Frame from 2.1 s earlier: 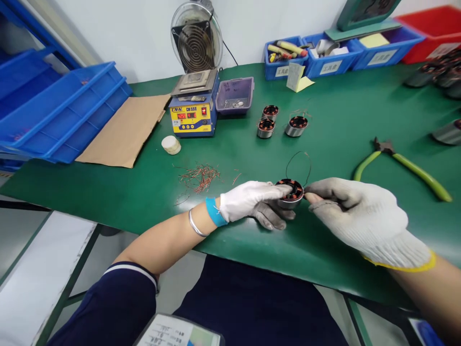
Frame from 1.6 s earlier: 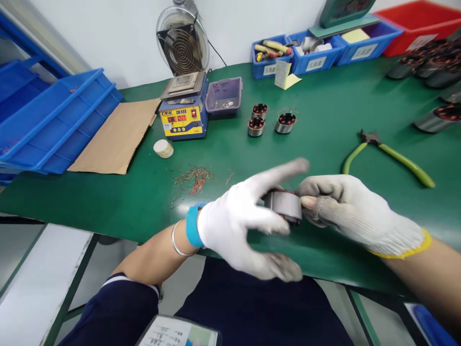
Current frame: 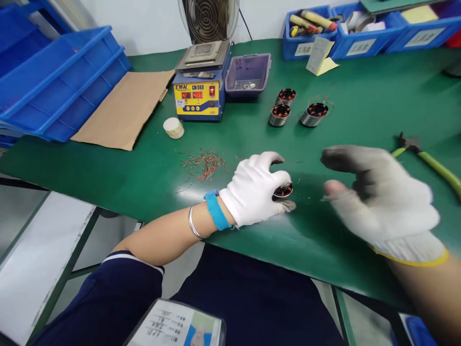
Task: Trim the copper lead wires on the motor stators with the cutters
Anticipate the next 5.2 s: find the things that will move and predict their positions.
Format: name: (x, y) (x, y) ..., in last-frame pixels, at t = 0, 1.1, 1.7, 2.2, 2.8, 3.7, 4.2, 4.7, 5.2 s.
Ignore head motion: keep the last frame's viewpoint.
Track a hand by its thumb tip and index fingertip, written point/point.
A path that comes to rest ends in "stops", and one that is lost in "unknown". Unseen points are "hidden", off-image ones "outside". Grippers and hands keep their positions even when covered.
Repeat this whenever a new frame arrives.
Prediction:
copper-wound motor stator: (282, 189) (279, 192) (281, 193) (283, 196) (283, 196) (305, 188) (298, 196) (299, 211) (287, 187)
left hand: (289, 203)/(282, 184) (277, 206)/(273, 192) (279, 209)/(278, 197) (284, 213)/(279, 198) (285, 211)/(280, 198) (321, 223)/(303, 187) (312, 182)/(293, 201) unknown
right hand: (316, 177)/(318, 158) (288, 190)/(283, 183) (291, 199)/(284, 176) unknown

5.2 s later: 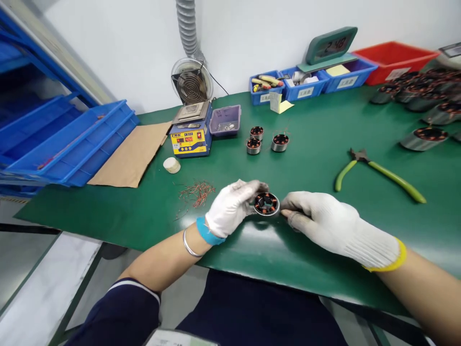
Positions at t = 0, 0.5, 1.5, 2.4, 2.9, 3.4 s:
copper-wound motor stator: (267, 205) (274, 216) (267, 210) stops
left hand: (272, 188)/(265, 191) (285, 205)/(277, 205) (280, 223)/(264, 193) (288, 220)/(262, 201) (289, 218)/(263, 197) (291, 219)/(268, 212)

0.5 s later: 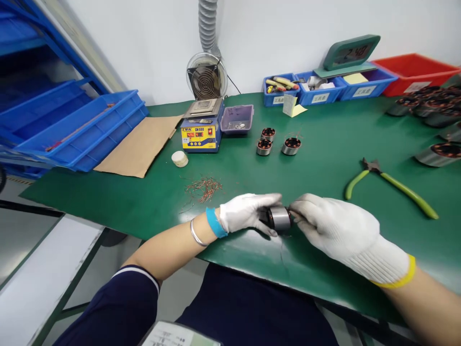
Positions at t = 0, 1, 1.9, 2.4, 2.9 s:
copper-wound motor stator: (279, 218) (272, 212) stops
left hand: (294, 207)/(283, 208) (284, 226)/(270, 195) (293, 224)/(268, 203) (295, 222)/(270, 199) (297, 222)/(274, 214)

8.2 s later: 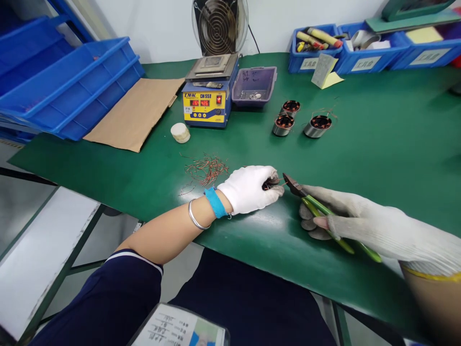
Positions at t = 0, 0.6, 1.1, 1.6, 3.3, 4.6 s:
copper-wound motor stator: (270, 183) (263, 192) (267, 206) (265, 191) (262, 212) (262, 212)
green-handled cutters: (316, 206) (334, 197) (332, 201) (322, 196) (319, 209) (307, 205)
left hand: (281, 189)/(273, 185) (275, 204)/(262, 183) (288, 190)/(255, 187) (276, 195)/(269, 201) (278, 196)/(280, 177) (278, 169)/(269, 146)
right hand: (308, 218)/(287, 189) (326, 207)/(303, 185) (321, 213)/(296, 187) (312, 207)/(310, 181) (312, 214)/(304, 206) (305, 209)/(307, 208)

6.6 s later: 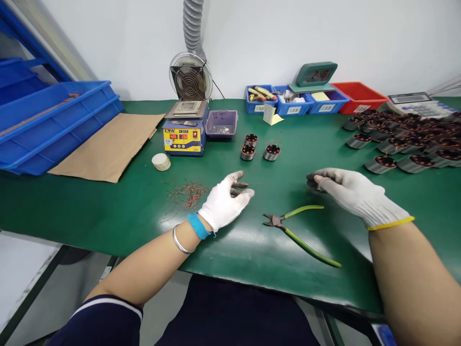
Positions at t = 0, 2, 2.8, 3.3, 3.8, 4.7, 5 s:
copper-wound motor stator: (272, 152) (270, 151) (244, 208) (249, 205) (249, 206) (247, 200) (246, 202)
left hand: (253, 191)/(243, 174) (239, 169)/(229, 150) (243, 223)/(246, 172) (250, 214)/(248, 167) (251, 216)/(251, 170) (255, 206)/(249, 190) (253, 208)/(252, 193)
right hand: (309, 179)/(303, 183) (258, 159)/(272, 142) (253, 204)/(254, 182) (253, 234)/(238, 233) (261, 197)/(258, 200) (260, 199)/(259, 202) (260, 204)/(259, 202)

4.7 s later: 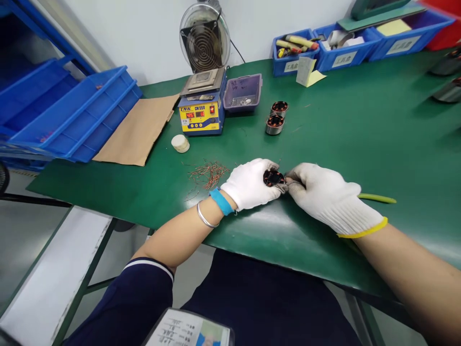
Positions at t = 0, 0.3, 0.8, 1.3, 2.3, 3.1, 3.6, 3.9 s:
copper-wound motor stator: (274, 179) (274, 180) (277, 182) (281, 184) (277, 182) (274, 188) stops
left hand: (283, 186)/(276, 169) (281, 188)/(280, 172) (283, 191)/(286, 179) (281, 188)/(284, 183) (282, 184)/(285, 179) (270, 211)/(279, 181) (271, 210)/(281, 179) (272, 208)/(279, 183)
right hand: (290, 177)/(288, 181) (290, 183)/(287, 182) (290, 181)/(294, 189) (288, 179)/(295, 184) (290, 202)/(293, 202) (298, 186)/(288, 180) unknown

